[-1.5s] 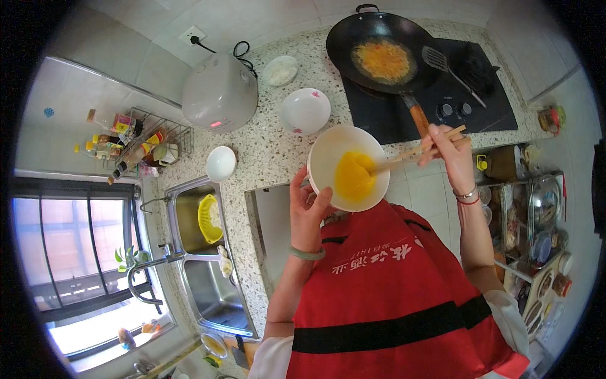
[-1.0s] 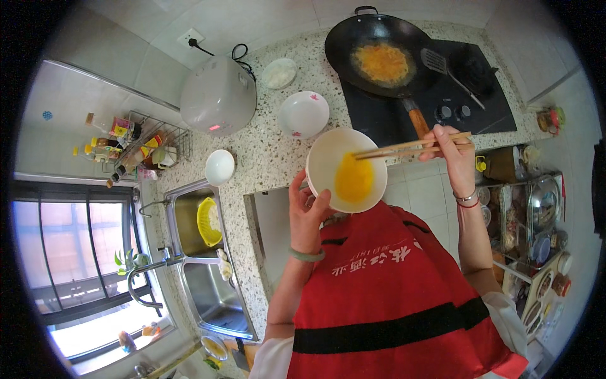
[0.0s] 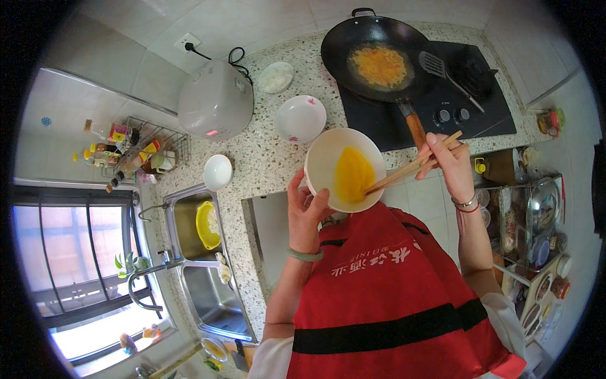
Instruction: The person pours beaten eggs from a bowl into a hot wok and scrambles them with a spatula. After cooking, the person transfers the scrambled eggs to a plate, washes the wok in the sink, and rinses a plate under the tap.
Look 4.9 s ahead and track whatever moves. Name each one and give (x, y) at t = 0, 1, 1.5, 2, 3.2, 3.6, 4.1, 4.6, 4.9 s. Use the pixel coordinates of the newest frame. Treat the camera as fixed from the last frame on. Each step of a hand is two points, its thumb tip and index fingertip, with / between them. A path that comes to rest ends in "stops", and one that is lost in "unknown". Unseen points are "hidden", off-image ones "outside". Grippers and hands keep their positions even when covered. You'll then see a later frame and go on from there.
white egg mixing bowl: (345, 171) (360, 116) (361, 79) (360, 66) (360, 35) (349, 39) (371, 51) (369, 36) (346, 38)
pair of wooden chopsticks: (413, 165) (431, 109) (431, 89) (415, 65) (410, 63) (406, 65) (415, 78) (423, 68) (416, 69)
left hand: (323, 189)/(305, 170) (336, 130)/(321, 118) (337, 81)/(323, 77) (339, 63)/(324, 60) (352, 34)/(337, 21) (341, 39)/(325, 25) (361, 52)/(348, 36) (362, 36)/(348, 22) (338, 37)/(324, 21)
right hand: (435, 133)/(423, 149) (454, 89)/(441, 99) (446, 72)/(435, 83) (434, 59)/(423, 66) (419, 71)/(414, 64) (418, 73)/(411, 67) (426, 88)/(422, 81) (432, 80)/(429, 72) (426, 81)/(423, 73)

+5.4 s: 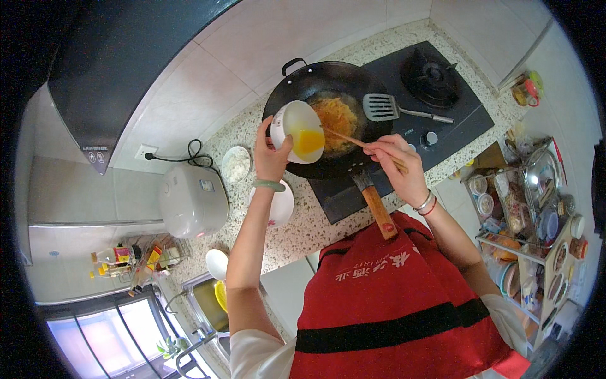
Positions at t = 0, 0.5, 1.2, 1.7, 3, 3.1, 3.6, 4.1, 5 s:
white egg mixing bowl: (297, 132) (323, 94) (284, 107) (285, 110) (280, 163) (282, 183) (312, 214) (299, 206) (266, 268)
pair of wooden chopsticks: (365, 146) (389, 138) (372, 143) (363, 149) (358, 121) (354, 132) (294, 221) (299, 220) (263, 235)
left hand: (291, 138)/(272, 119) (315, 99)/(296, 80) (284, 122)/(269, 92) (284, 130)/(269, 98) (268, 191)/(272, 173) (268, 208)/(274, 187) (289, 222)/(298, 214) (276, 215)/(285, 207) (258, 284)/(263, 275)
right hand: (380, 153)/(371, 147) (404, 148)/(398, 141) (388, 151)/(380, 145) (373, 154)/(366, 147) (373, 131)/(367, 125) (372, 145)/(365, 139) (316, 239)/(306, 234) (316, 237)/(309, 231) (282, 251)/(277, 246)

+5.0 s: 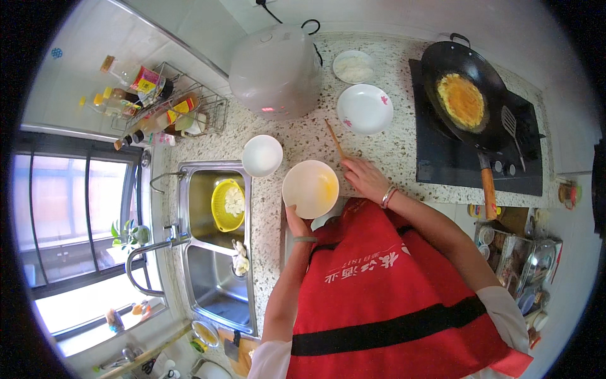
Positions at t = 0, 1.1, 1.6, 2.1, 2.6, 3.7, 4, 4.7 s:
white egg mixing bowl: (311, 189) (376, 202) (475, 278) (499, 313) (509, 333) (504, 341) (503, 343) (508, 331)
left hand: (292, 203)/(299, 195) (352, 206)/(355, 190) (466, 267)/(466, 260) (501, 301)/(498, 298) (515, 322)/(513, 320) (506, 333)/(502, 329) (504, 336)/(503, 333) (508, 326)/(505, 321)
right hand: (351, 179)/(349, 172) (405, 214)/(402, 201) (476, 309)/(479, 295) (491, 341)/(492, 331) (480, 370)/(481, 366) (491, 360)/(487, 357) (493, 360)/(490, 358) (507, 338)/(505, 335)

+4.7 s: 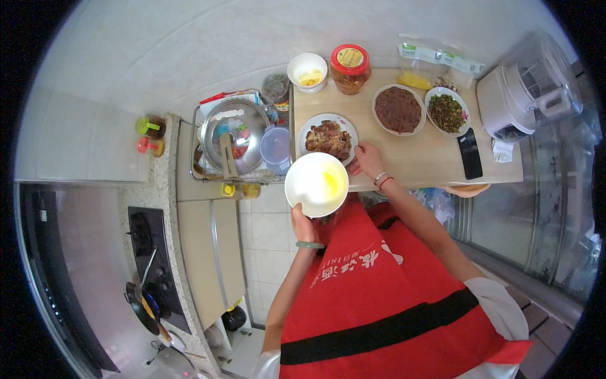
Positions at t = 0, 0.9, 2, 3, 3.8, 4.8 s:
white egg mixing bowl: (316, 185) (322, 143) (325, 140) hidden hidden hidden
slotted metal spatula: (145, 275) (145, 275) (145, 275) (145, 275) (143, 274) (142, 308)
plate of sliced cured meat: (328, 139) (383, 161) (430, 156) hidden hidden hidden
left hand: (297, 203)/(303, 196) (304, 160)/(305, 153) (327, 199)/(332, 193) (200, 322)/(199, 317) (165, 323)/(168, 314) (164, 318)/(166, 312)
right hand: (356, 146)/(353, 152) (409, 162)/(409, 161) (445, 179)/(440, 179) (182, 259)/(183, 256) (150, 249)/(147, 248) (143, 299)/(142, 295)

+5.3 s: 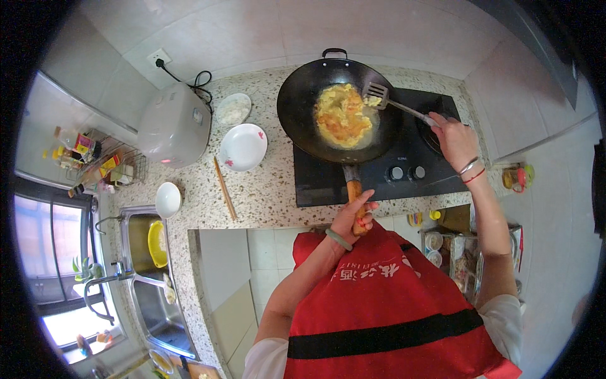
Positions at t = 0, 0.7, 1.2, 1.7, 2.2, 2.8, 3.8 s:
slotted metal spatula: (402, 107) (364, 120) (401, 107) (366, 130) (372, 131) (373, 142) (373, 142)
round stove knob: (419, 172) (419, 172) (419, 172) hidden hidden (403, 164) (400, 167)
left hand: (365, 194)/(372, 192) (364, 194)/(371, 193) (364, 195)/(371, 193) (362, 195)/(369, 194) (363, 195)/(370, 193) (348, 189)/(365, 190) (335, 189)/(361, 191)
right hand: (436, 128)/(433, 116) (391, 135)/(390, 128) (427, 128)/(425, 118) (397, 147)/(394, 138) (407, 163)/(397, 151) (395, 165)/(402, 170) (395, 162)/(404, 171)

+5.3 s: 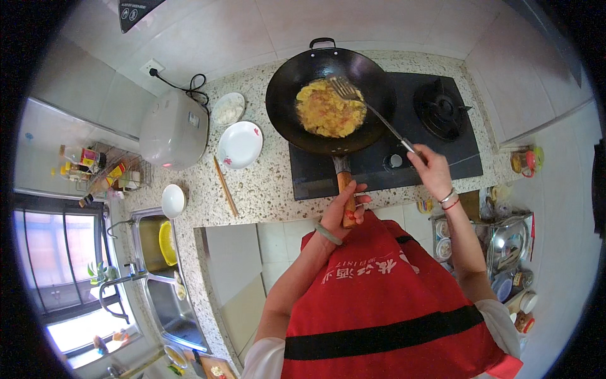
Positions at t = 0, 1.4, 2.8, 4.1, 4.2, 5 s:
slotted metal spatula: (377, 114) (402, 121) (376, 93) (385, 108) (384, 108) (380, 105)
left hand: (350, 183)/(363, 187) (324, 184)/(348, 181) (335, 179)/(354, 178) (331, 179)/(350, 180) (331, 179)/(350, 180) (340, 179)/(355, 182)
right hand: (411, 155)/(413, 151) (435, 150)/(434, 137) (421, 114)/(422, 108) (427, 138)/(425, 134) (426, 139)/(424, 135) (420, 142)/(417, 147)

